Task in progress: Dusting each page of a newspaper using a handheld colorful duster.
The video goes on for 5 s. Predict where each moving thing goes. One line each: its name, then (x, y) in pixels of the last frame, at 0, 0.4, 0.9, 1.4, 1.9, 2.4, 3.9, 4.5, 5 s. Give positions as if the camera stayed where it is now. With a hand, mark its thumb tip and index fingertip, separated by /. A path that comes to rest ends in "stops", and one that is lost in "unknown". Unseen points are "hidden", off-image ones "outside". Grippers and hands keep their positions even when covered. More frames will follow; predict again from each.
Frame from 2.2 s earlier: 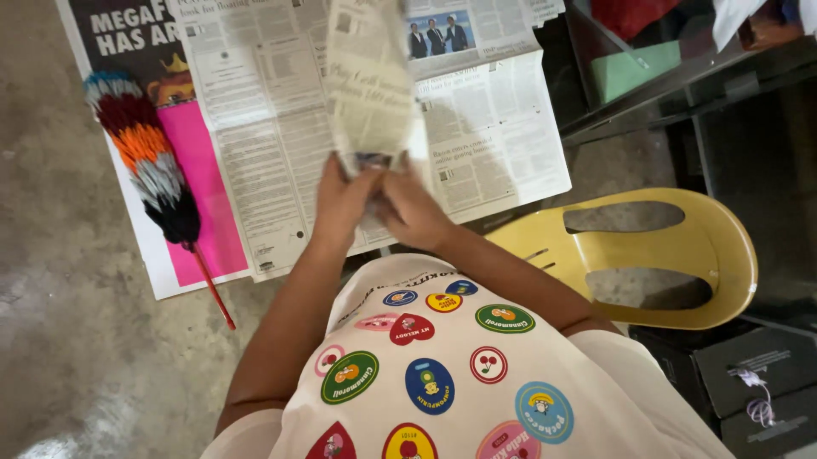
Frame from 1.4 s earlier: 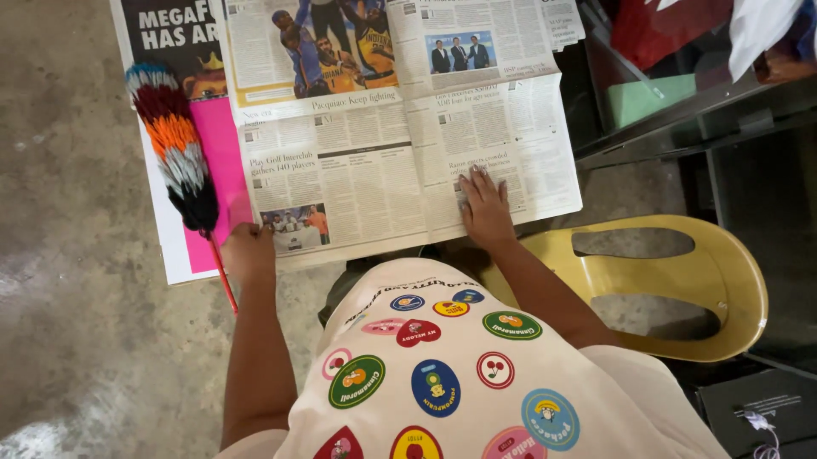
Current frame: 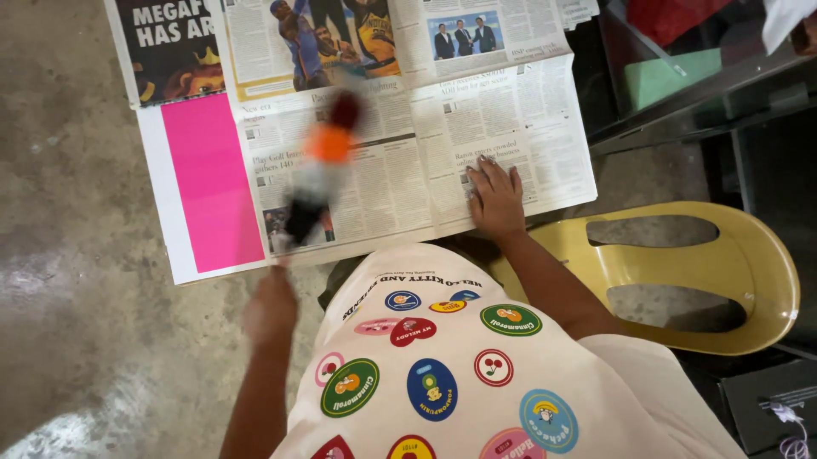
colorful duster with red handle: (320, 172) (276, 170) (343, 73) (312, 43) (424, 46) (508, 31) (299, 94) (186, 149) (189, 140)
left hand: (279, 281)/(278, 279) (257, 276)/(257, 278) (310, 182)/(304, 169) (343, 177)/(344, 164) (385, 226)/(378, 190) (386, 229)/(375, 194) (345, 194)/(346, 186) (241, 236)/(230, 228) (378, 236)/(358, 203)
right hand: (470, 194)/(468, 170) (472, 197)/(469, 173) (475, 199)/(470, 173) (408, 200)/(403, 176) (476, 165)/(470, 129) (521, 162)/(514, 132) (435, 212)/(427, 182) (578, 187)/(601, 184) (584, 189)/(605, 189)

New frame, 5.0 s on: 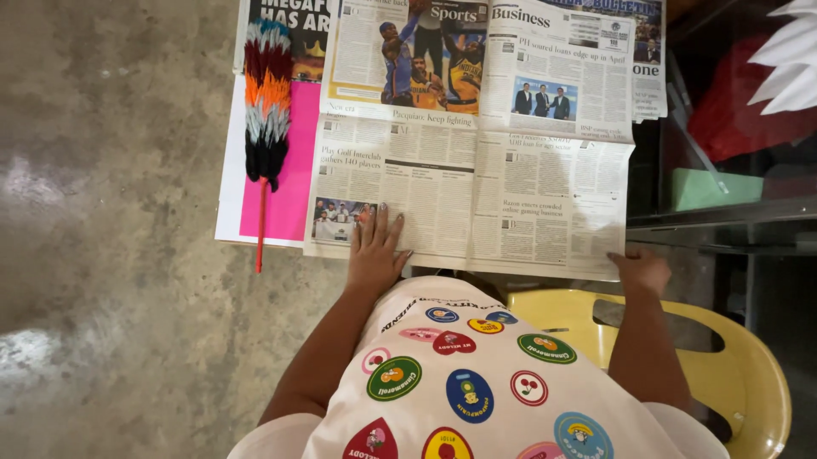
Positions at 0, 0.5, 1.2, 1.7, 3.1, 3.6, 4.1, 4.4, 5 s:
colorful duster with red handle: (267, 117) (267, 117) (267, 117) (267, 117) (314, 173) (338, 173) (395, 87) (426, 68) (429, 58)
left hand: (411, 252)/(402, 216) (411, 249)/(400, 213) (372, 200)/(371, 190) (313, 208)/(310, 209) (296, 290)/(290, 280) (289, 282)/(285, 270) (351, 183)/(342, 168) (353, 171)/(348, 160) (391, 197)/(390, 188)
right hand: (608, 258)/(628, 263) (601, 223)/(608, 225) (446, 212)/(436, 192) (465, 212)/(465, 180) (470, 208)/(470, 180) (471, 212)/(472, 181) (471, 219)/(472, 188) (470, 219)/(471, 189) (452, 211)/(457, 187)

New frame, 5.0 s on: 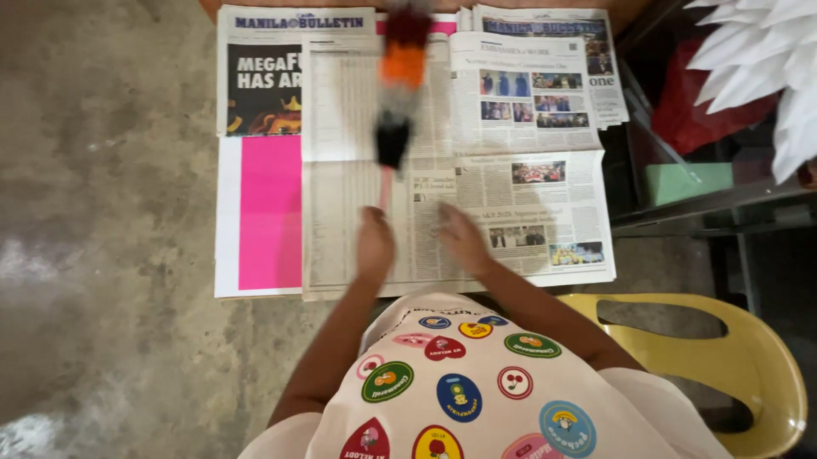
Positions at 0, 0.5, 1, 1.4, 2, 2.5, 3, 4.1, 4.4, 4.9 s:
colorful duster with red handle: (398, 92) (470, 103) (581, 117) (520, 133) (500, 234) (500, 234) (561, 196) (244, 172) stops
left hand: (378, 222)/(377, 214) (417, 259)/(411, 224) (415, 258)/(408, 223) (413, 260)/(406, 225) (415, 263)/(409, 226) (414, 262)/(408, 227) (430, 263)/(418, 228) (279, 226)/(263, 205) (363, 246)/(348, 217) (363, 243)/(349, 216)
right hand: (439, 229)/(441, 206) (481, 214)/(487, 182) (558, 221)/(560, 218) (534, 243)/(537, 222) (530, 345)/(531, 308) (533, 348)/(531, 312) (540, 322)/(550, 281) (599, 258)/(607, 260) stops

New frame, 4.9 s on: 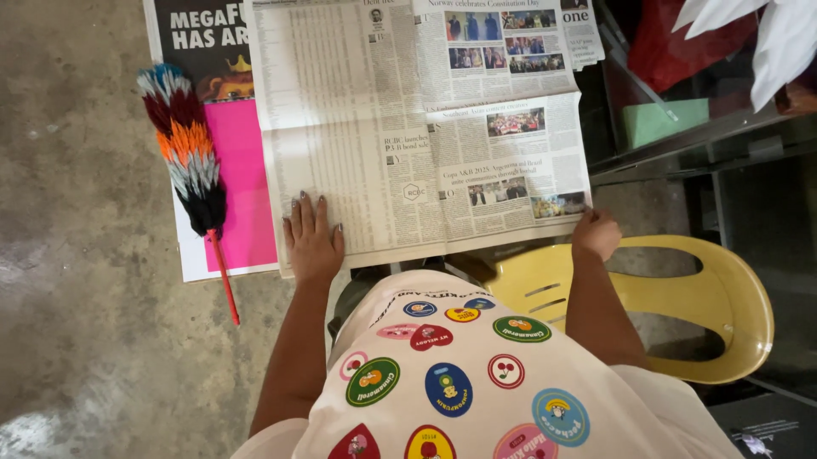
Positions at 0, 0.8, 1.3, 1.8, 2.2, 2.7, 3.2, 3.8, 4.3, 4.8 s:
colorful duster with red handle: (192, 166) (192, 166) (192, 166) (192, 166) (280, 148) (310, 195) (321, 203) (385, 100) (341, 95) (332, 55)
left hand: (339, 226)/(321, 199) (361, 191)/(354, 185) (292, 229)/(288, 239) (239, 260)/(202, 268) (292, 278)/(282, 271) (303, 314)/(301, 310) (299, 313)/(296, 310) (329, 199)/(323, 182) (300, 196)/(295, 190) (349, 207)/(354, 197)
right hand: (586, 213)/(589, 215) (394, 220)/(386, 194) (442, 195)/(434, 161) (440, 191)/(435, 159) (440, 188)/(434, 157) (441, 185)/(437, 157) (441, 189)/(439, 160) (444, 195)/(442, 167) (444, 199)/(441, 170) (405, 205)/(406, 179)

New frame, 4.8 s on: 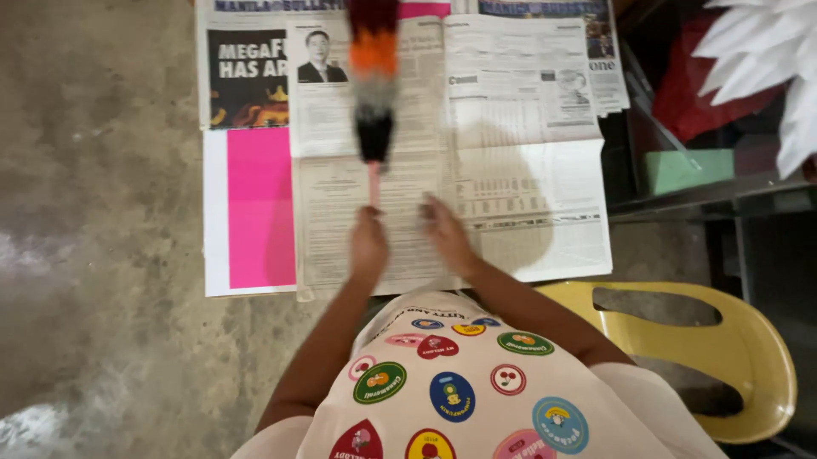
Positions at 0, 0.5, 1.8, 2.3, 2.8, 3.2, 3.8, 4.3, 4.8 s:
colorful duster with red handle: (373, 83) (466, 105) (475, 212) (528, 218) (613, 220) (399, 128) (251, 156) stops
left hand: (371, 222)/(376, 213) (404, 255)/(402, 222) (409, 255)/(406, 220) (411, 256)/(408, 221) (412, 254)/(407, 220) (428, 207)/(427, 198) (252, 230)/(247, 228) (362, 249)/(353, 219) (368, 251)/(357, 222)
right hand: (424, 225)/(427, 200) (490, 206)/(489, 176) (508, 314)/(507, 288) (543, 338)/(545, 314) (582, 329)/(598, 298) (443, 235)/(435, 216) (588, 247)/(609, 241) (601, 246)/(615, 244) (600, 231)/(606, 232)

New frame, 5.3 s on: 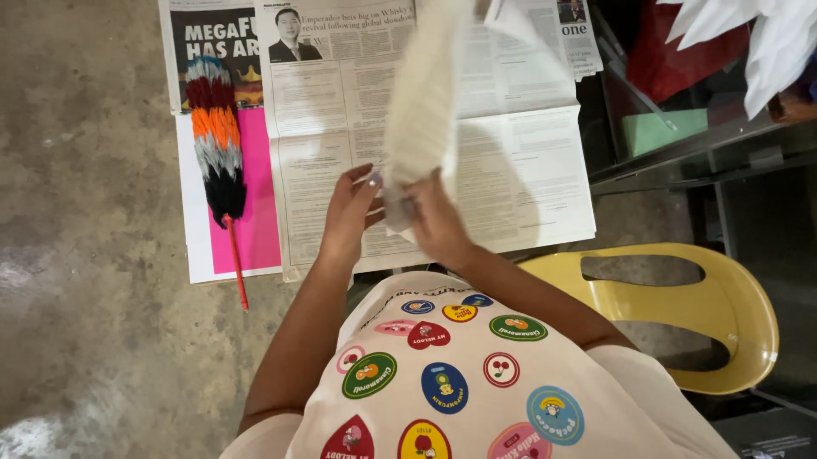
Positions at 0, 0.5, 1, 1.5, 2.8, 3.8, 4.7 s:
colorful duster with red handle: (218, 150) (218, 150) (218, 150) (218, 150) (391, 199) (299, 80) (323, 58)
left hand: (376, 180)/(367, 169) (304, 215)/(298, 222) (288, 221)/(283, 224) (251, 240)/(221, 250) (345, 306)/(340, 295) (285, 199)/(278, 178) (344, 202)/(341, 189)
right hand: (414, 205)/(408, 192) (453, 190)/(448, 164) (443, 196)/(434, 169) (441, 196)/(432, 168) (448, 190)/(448, 160) (449, 202)/(448, 171) (407, 200)/(407, 175)

